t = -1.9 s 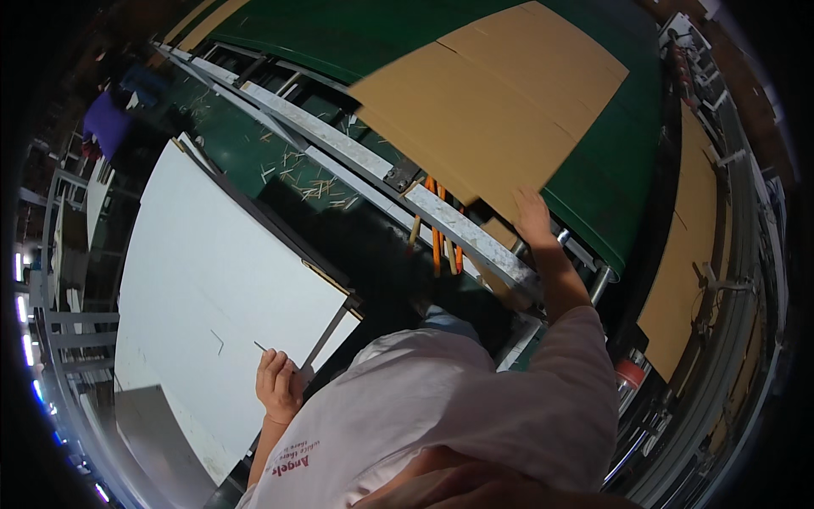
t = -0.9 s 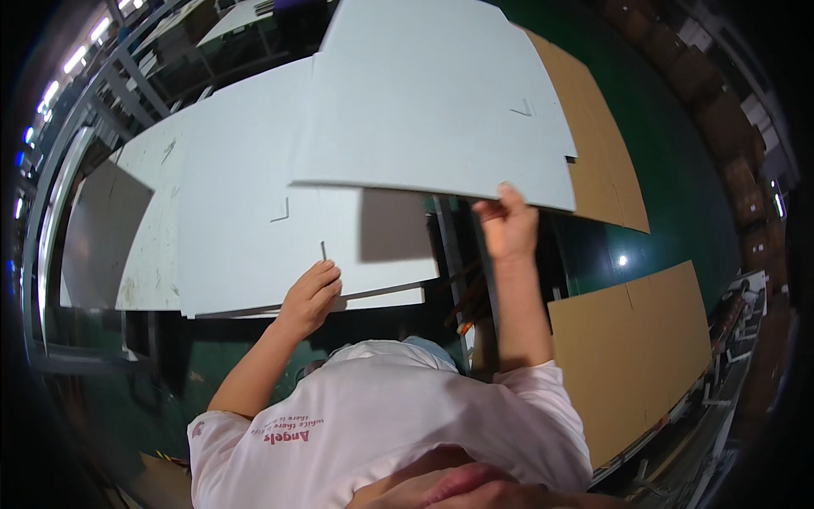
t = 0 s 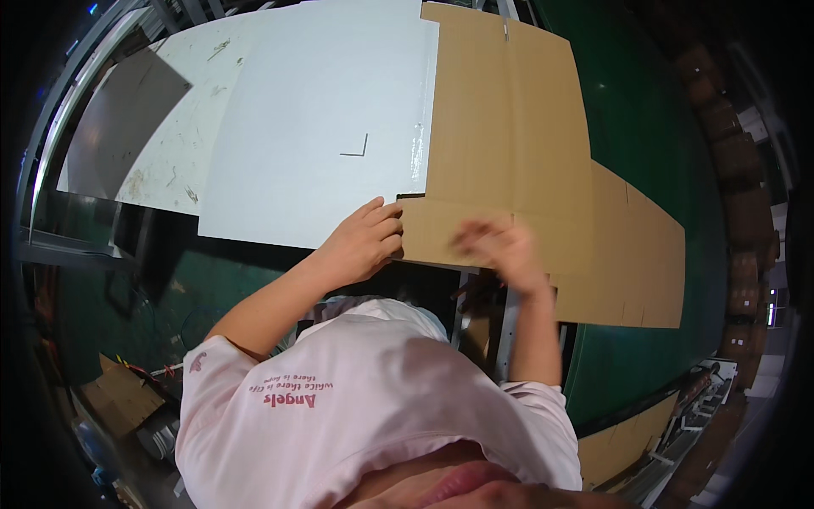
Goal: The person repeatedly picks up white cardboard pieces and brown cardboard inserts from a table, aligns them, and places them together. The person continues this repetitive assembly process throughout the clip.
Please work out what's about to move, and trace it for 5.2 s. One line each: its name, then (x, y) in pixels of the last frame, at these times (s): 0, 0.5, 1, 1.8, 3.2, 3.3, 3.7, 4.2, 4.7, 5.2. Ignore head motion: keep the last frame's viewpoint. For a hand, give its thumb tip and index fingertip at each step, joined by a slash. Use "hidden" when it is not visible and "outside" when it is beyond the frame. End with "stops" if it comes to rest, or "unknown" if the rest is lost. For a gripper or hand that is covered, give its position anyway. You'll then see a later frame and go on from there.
white and brown cardboard box blank: (388, 134) (362, 123) (368, 120) (387, 135) (391, 115) (391, 115) (391, 115) (391, 115) (391, 115) hidden
white and brown cardboard box blank: hidden hidden hidden hidden (574, 351) (582, 352) (625, 353) (585, 322) (605, 292) (411, 144)
left hand: (390, 258)/(398, 245) (391, 258)/(390, 254) (303, 141)/(285, 127) (260, 65)/(247, 91) (382, 252)/(391, 249) (378, 251)/(389, 248) (386, 253)/(397, 252) (394, 254)/(407, 252) (402, 260)/(410, 254) (416, 261)/(424, 250)
right hand: (483, 240)/(480, 222) (525, 151)/(514, 137) (451, 139)/(483, 116) (488, 104)/(504, 98) (502, 466)/(520, 469) (500, 457)/(520, 465) (563, 426)/(577, 423) (553, 390)/(547, 388) (572, 348)/(573, 339) (404, 260)/(419, 241)

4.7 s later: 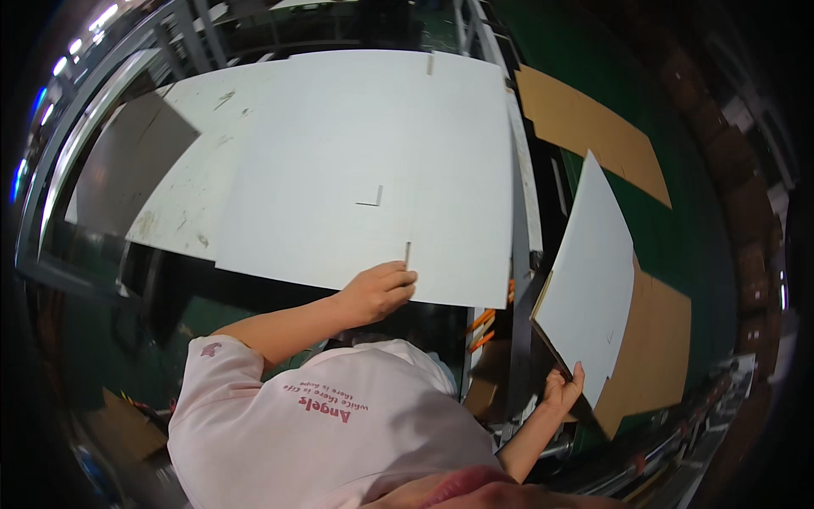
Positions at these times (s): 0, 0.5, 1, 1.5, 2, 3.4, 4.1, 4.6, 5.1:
white and brown cardboard box blank: (604, 305) (393, 187) (393, 183) (405, 184) (382, 166) (390, 176) (395, 185) (381, 174) (410, 171)
white and brown cardboard box blank: hidden hidden hidden hidden hidden hidden (611, 299) (611, 299) (626, 313)
left hand: (405, 295)/(412, 289) (418, 295)/(424, 284) (321, 363)/(328, 355) (403, 320)/(412, 302) (415, 300)/(418, 279) (256, 107)/(251, 128) (334, 157)/(328, 137) (409, 304)/(422, 262) (403, 299)/(416, 264)
right hand: (579, 364)/(579, 355) (406, 293)/(419, 275) (295, 275)/(283, 290) (522, 344)/(516, 319) (456, 285)/(439, 249) (483, 171)/(498, 155) (479, 162)/(497, 149) (475, 143)/(510, 133) (571, 266)/(583, 255)

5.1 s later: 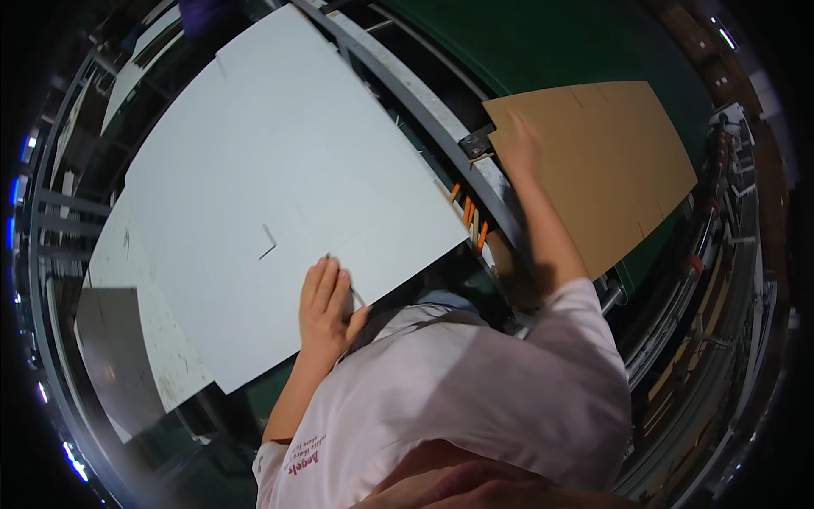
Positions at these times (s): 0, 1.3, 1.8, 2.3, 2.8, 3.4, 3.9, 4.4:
white and brown cardboard box blank: (598, 165) (522, 80) (237, 278) (246, 269) (234, 272) (236, 253) (238, 199) (238, 204)
left hand: (364, 306)/(348, 273) (363, 308)/(344, 274) (367, 355)/(353, 332) (376, 307)/(375, 298) (374, 307)/(364, 305) (379, 309)/(367, 275) (386, 282)/(379, 262) (385, 286)/(382, 266)
right hand: (509, 140)/(514, 120) (569, 163)/(563, 148) (326, 306)/(321, 294) (434, 297)/(419, 286) (432, 255)/(410, 242) (416, 221)/(398, 188) (355, 36)/(358, 51) (347, 63)/(374, 60)

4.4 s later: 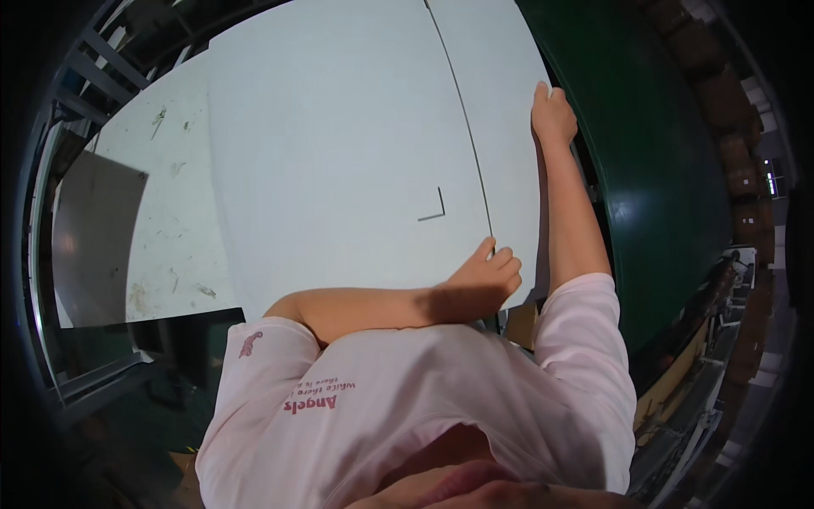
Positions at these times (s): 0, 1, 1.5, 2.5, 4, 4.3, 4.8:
white and brown cardboard box blank: (401, 153) (584, 191) (584, 191) (584, 191) hidden hidden hidden
white and brown cardboard box blank: hidden (659, 353) (653, 303) (617, 171) (471, 166) (491, 174) (453, 189)
left hand: (499, 295)/(507, 277) (479, 281)/(488, 257) (498, 273)/(510, 251) (465, 289)/(477, 264) (502, 300)/(513, 291) (498, 301)/(512, 286) (501, 298)/(508, 287)
right hand: (541, 85)/(551, 93) (580, 331)/(585, 325) (600, 371)/(606, 363) (623, 211)/(621, 206) (627, 259)/(612, 241) (657, 255)/(668, 233) (531, 275)/(525, 254)

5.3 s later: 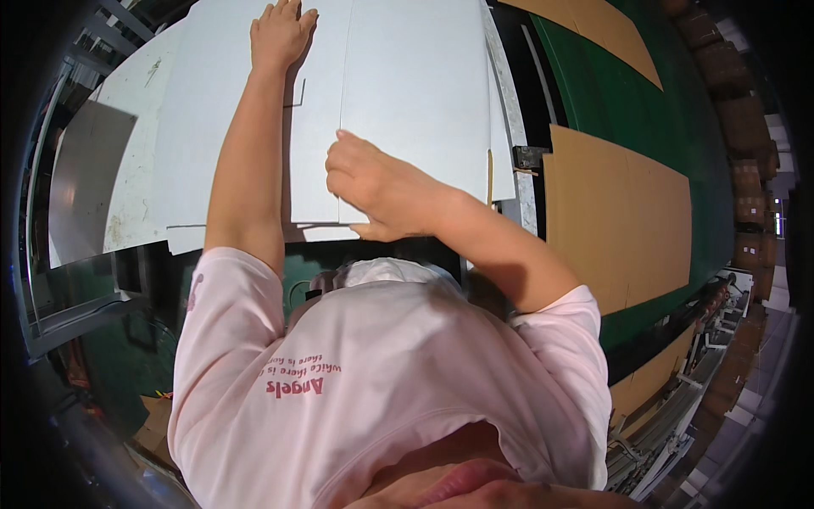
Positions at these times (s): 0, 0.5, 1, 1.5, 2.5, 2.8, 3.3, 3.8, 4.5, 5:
white and brown cardboard box blank: (369, 83) (372, 77) (354, 78) (354, 89) (333, 85) (337, 84) (334, 83) (354, 71) stops
white and brown cardboard box blank: hidden hidden hidden hidden (614, 349) (614, 349) (614, 349) (608, 168) (581, 65) outside
left hand: (305, 14)/outside (320, 27)/(302, 6) (331, 34)/(310, 12) (330, 26)/(311, 4) (381, 48)/(385, 20) (378, 36)/(383, 12) (384, 44)/(387, 13) (350, 46)/(363, 16) (356, 47)/(359, 15) (360, 48)/(365, 15)
right hand: (361, 216)/(342, 190) (358, 105)/(363, 84) (369, 26)/(381, 24) (371, 62)/(374, 31) (481, 59)/(495, 52) (497, 29)/(498, 34) (518, 74)/(534, 67) (568, 250)/(582, 235) (544, 115)/(535, 126) (597, 44)/(589, 39)

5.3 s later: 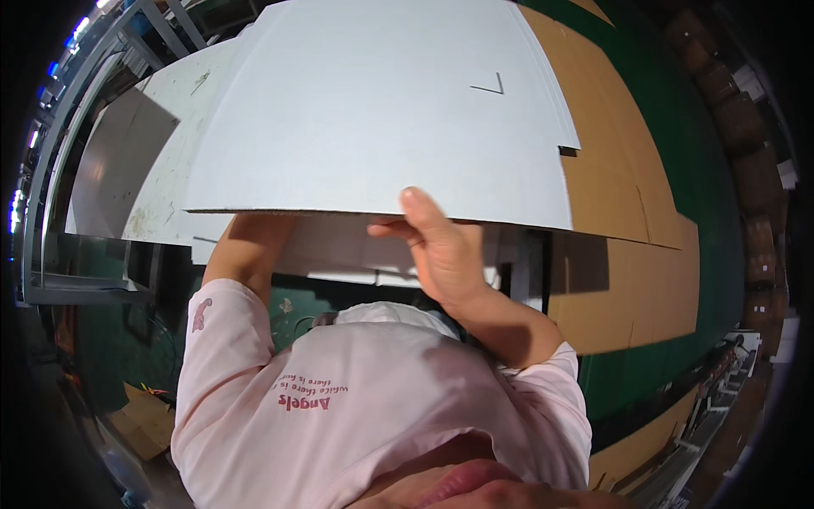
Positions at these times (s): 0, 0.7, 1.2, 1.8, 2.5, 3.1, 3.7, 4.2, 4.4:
white and brown cardboard box blank: (439, 115) (316, 165) (327, 159) (316, 150) (316, 106) (331, 107) (284, 124) (276, 125) (247, 115)
left hand: (384, 157)/(380, 147) (361, 280)/(369, 265) (369, 268)/(369, 260) (375, 275)/(383, 236) (226, 95)/(212, 103) (237, 73)/(231, 94) (259, 86)/(251, 77) (370, 280)/(391, 222) (377, 260)/(384, 219)
right hand: (413, 192)/(396, 185) (290, 291)/(292, 283) (603, 262)/(619, 248) (409, 281)/(397, 249) (478, 68)/(492, 65) (472, 60)/(510, 70) (474, 60)/(506, 76) (480, 64)/(501, 70) (482, 58)/(486, 54)

